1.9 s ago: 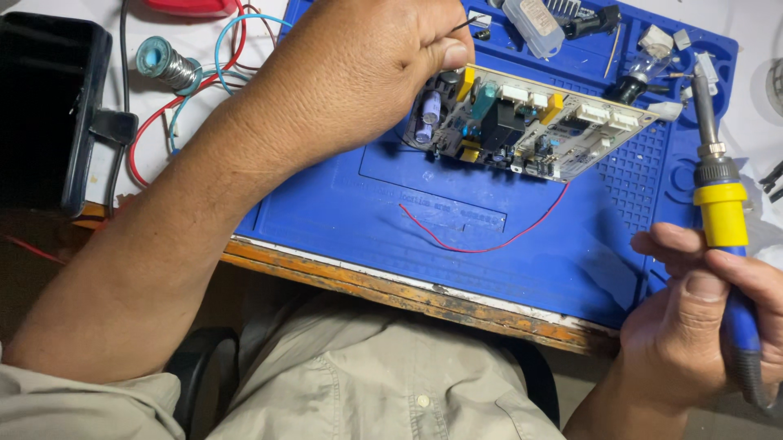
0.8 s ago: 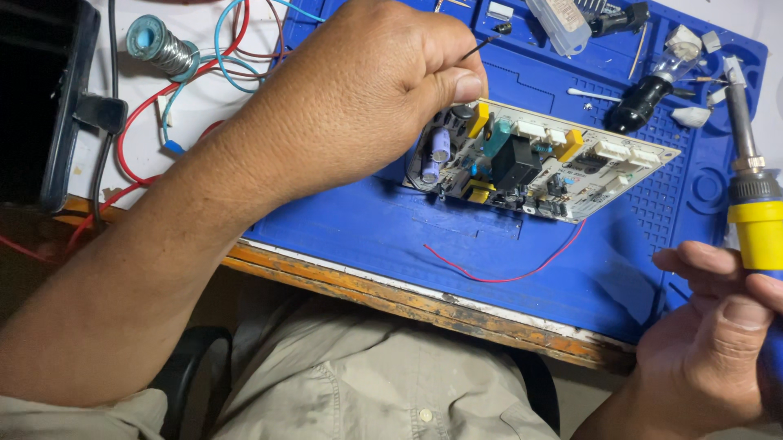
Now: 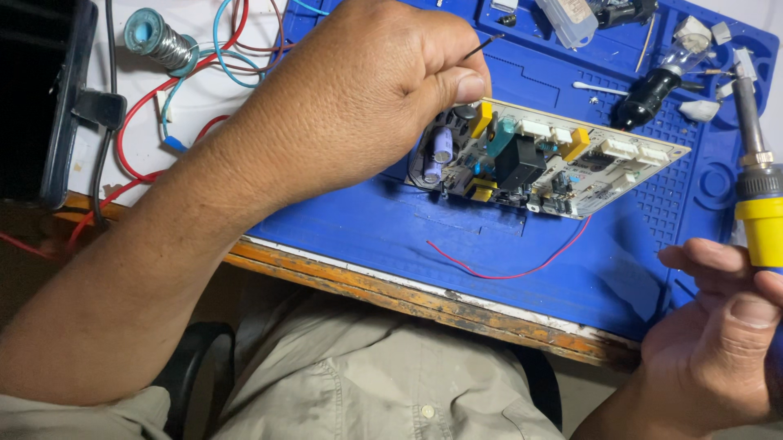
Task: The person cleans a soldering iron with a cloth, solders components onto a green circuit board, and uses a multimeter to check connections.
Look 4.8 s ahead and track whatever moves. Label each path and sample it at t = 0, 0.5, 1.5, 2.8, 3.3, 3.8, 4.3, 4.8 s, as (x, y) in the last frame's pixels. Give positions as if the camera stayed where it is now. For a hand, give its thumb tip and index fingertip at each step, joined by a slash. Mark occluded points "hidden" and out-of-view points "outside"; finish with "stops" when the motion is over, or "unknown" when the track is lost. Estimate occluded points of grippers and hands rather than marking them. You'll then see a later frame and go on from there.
green circuit board: (557, 161) (573, 166) (496, 208) (496, 208) (504, 207) (526, 196) (507, 279) (509, 260)
yellow and blue soldering iron: (765, 224) (766, 224) (684, 111) (643, 309) (590, 187) (617, 118) (569, 208) (689, 294)
thin black wire: (473, 51) (486, 69) (382, 303) (419, 265) (341, 156) (327, 131) (410, 150) (490, 168)
light bulb in black socket with leads: (656, 86) (656, 86) (656, 86) (656, 86) (656, 86) (656, 86) (629, 123) (619, 141)
left hand: (479, 87)/(445, 108) (472, 92)/(456, 112) (388, 263)/(404, 253) (417, 269)/(426, 244) (342, 178)/(379, 157) (330, 153)/(370, 147) (525, 131)/(582, 131) (463, 256)/(490, 275)
right hand: (759, 304)/(765, 272) (759, 306)/(771, 273) (729, 343)/(687, 276) (636, 349)/(650, 360) (522, 282)/(559, 236) (524, 268)/(589, 179) (510, 346)/(552, 267) (664, 396)/(659, 341)

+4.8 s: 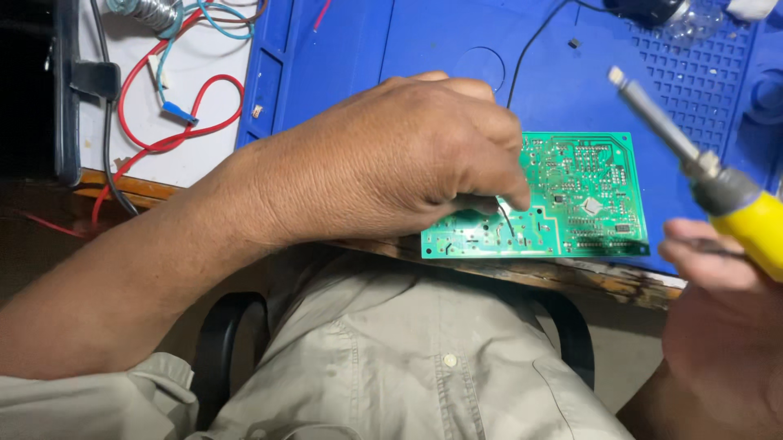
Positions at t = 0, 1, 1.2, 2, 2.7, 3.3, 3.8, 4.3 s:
yellow and blue soldering iron: (744, 218) (687, 339) (685, 342) (694, 339) (667, 347) (670, 351) (671, 355) (682, 320)
thin black wire: (511, 92) (509, 85) (510, 86) (516, 97) (532, 108) stops
left hand: (486, 193)/(517, 211) (489, 199)/(498, 200) (498, 203)/(496, 200) (520, 228)/(503, 218) (508, 227)/(498, 212) (511, 221)/(498, 210) (515, 223)/(499, 208) (516, 227)/(500, 215)
right hand: (714, 327)/(707, 273) (718, 381)/(656, 381) (669, 376)/(669, 344) (706, 380)/(667, 375) (761, 413)/(655, 389) (773, 427)/(691, 400) (749, 394)/(665, 388) (757, 364)/(672, 364)

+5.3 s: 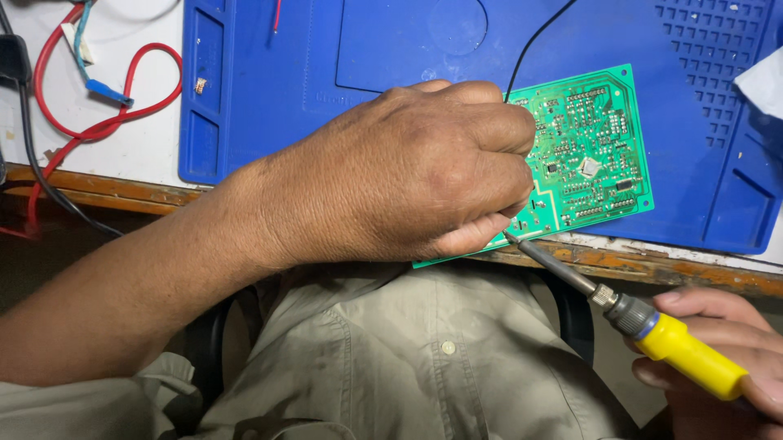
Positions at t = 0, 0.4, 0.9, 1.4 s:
right hand: (777, 429)/(671, 376) (770, 425)/(668, 374) (775, 407)/(657, 373) (780, 421)/(660, 377)

